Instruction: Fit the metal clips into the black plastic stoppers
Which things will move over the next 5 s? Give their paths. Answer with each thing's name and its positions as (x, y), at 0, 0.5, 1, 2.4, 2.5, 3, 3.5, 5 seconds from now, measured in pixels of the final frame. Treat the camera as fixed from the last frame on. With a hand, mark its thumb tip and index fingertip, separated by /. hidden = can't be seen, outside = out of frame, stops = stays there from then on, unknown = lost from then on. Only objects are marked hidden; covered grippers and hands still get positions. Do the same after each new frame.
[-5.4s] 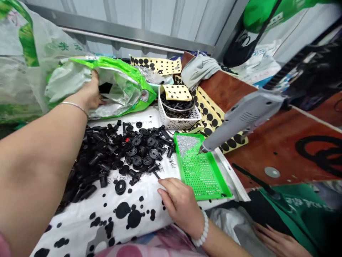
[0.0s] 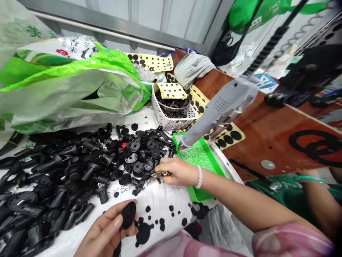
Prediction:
round black plastic stopper disc: hidden (129, 212) (129, 209) (122, 214) (122, 215) (146, 211) (151, 209) (143, 206)
bunch of small metal clips: (159, 174) (158, 182) (163, 177) stops
single metal clip: hidden hidden hidden (144, 186) (148, 185) (153, 205) (154, 198) (146, 205)
right hand: (164, 179)/(155, 176) (169, 179)/(160, 169) (153, 185)/(151, 182) (149, 188)/(146, 188) (152, 186)/(145, 182) (160, 200)/(154, 196) (164, 204)/(159, 205) (149, 205)/(147, 204)

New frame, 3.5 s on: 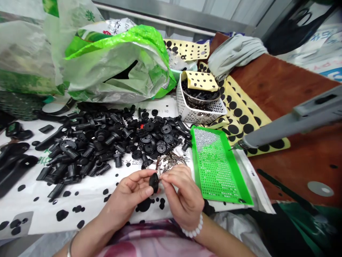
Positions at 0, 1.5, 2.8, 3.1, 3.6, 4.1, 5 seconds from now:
round black plastic stopper disc: (154, 183) (147, 179) (148, 192) (145, 187) (139, 190) (137, 189) (132, 196)
black plastic stopper stem: (56, 191) (56, 191) (56, 191) (56, 191) (56, 191) (58, 192) (119, 195)
single metal clip: (159, 173) (150, 179) hidden (150, 186) (144, 186) (142, 189) (137, 194)
left hand: (153, 186)/(155, 172) (148, 186)/(148, 171) (142, 190)/(150, 188) (142, 186)/(149, 185) (134, 191)/(143, 180) (55, 200)/(47, 196) (117, 197)/(122, 186)
right hand: (167, 182)/(162, 180) (153, 180)/(151, 178) (138, 209)/(143, 183) (136, 204)/(144, 178) (149, 191)/(142, 188) (147, 188)/(140, 185) (142, 197)/(133, 193)

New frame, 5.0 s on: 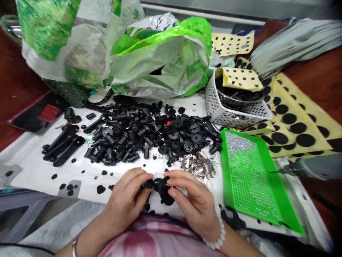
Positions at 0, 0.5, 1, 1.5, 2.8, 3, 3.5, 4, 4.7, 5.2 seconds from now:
round black plastic stopper disc: (165, 188) (162, 187) (166, 187) (166, 187) (176, 182) (177, 175) (176, 188) (182, 200) (185, 178) (189, 185)
black plastic stopper stem: (148, 184) (155, 185) (160, 183) (159, 185) (169, 180) (170, 174) (167, 186) (174, 199) (176, 179) (181, 186)
single metal clip: (170, 187) (167, 187) hidden hidden hidden hidden (181, 190) (185, 184) (190, 175) hidden
left hand: (146, 185)/(151, 176) (152, 185)/(162, 176) (158, 183)/(167, 175) (160, 187)/(166, 178) (166, 183)/(174, 180) (168, 177)/(174, 169) (170, 189)/(173, 196) (177, 202)/(175, 214) (178, 184)/(184, 183) (182, 191)/(186, 196)
right hand: (173, 191)/(167, 185) (169, 190)/(163, 185) (170, 196)/(166, 174) (170, 198)/(163, 175) (176, 194)/(170, 171) (179, 187)/(174, 164) (183, 200)/(170, 173) (190, 214)/(171, 189) (189, 192)/(183, 165) (193, 181)/(190, 180)

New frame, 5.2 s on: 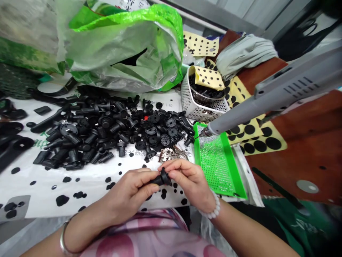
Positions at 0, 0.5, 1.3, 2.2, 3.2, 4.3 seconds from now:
round black plastic stopper disc: (165, 177) (166, 182) (155, 152) (171, 161) (167, 156) (155, 148)
black plastic stopper stem: (157, 180) (158, 184) (149, 156) hidden (173, 159) (162, 152)
single metal clip: hidden hidden (159, 148) (170, 158) hidden hidden
left hand: (159, 184)/(163, 188) (159, 186)/(162, 190) (152, 161)/(149, 151) (153, 166)/(180, 161) (156, 166)/(171, 149) (152, 156)/(155, 140)
right hand: (169, 172)/(166, 172) (171, 182)/(166, 180) (161, 166)/(163, 145) (174, 167)/(172, 161) (171, 162)/(169, 151) (160, 153)/(157, 159)

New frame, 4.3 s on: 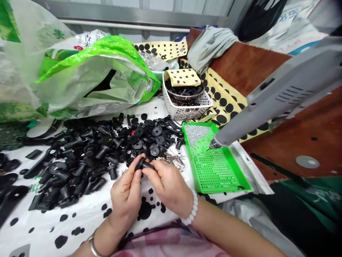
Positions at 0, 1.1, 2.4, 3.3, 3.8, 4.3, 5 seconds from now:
round black plastic stopper disc: (140, 164) (132, 163) (134, 166) (151, 192) (150, 204) (141, 200) hidden
black plastic stopper stem: (148, 166) (138, 167) (136, 172) hidden hidden hidden hidden
single metal clip: hidden hidden hidden (151, 190) (150, 206) hidden hidden
left hand: (139, 172)/(139, 156) (132, 168)/(134, 157) (132, 173)/(133, 158) (157, 208)/(157, 176) (151, 216)/(159, 183) (150, 188)/(163, 201) (97, 173)/(108, 191)
right hand: (145, 168)/(145, 175) (135, 171)/(141, 170) (137, 168)/(137, 180) (158, 187)/(147, 193) (162, 193)/(148, 192) (153, 197)/(145, 190) (133, 197)/(126, 209)

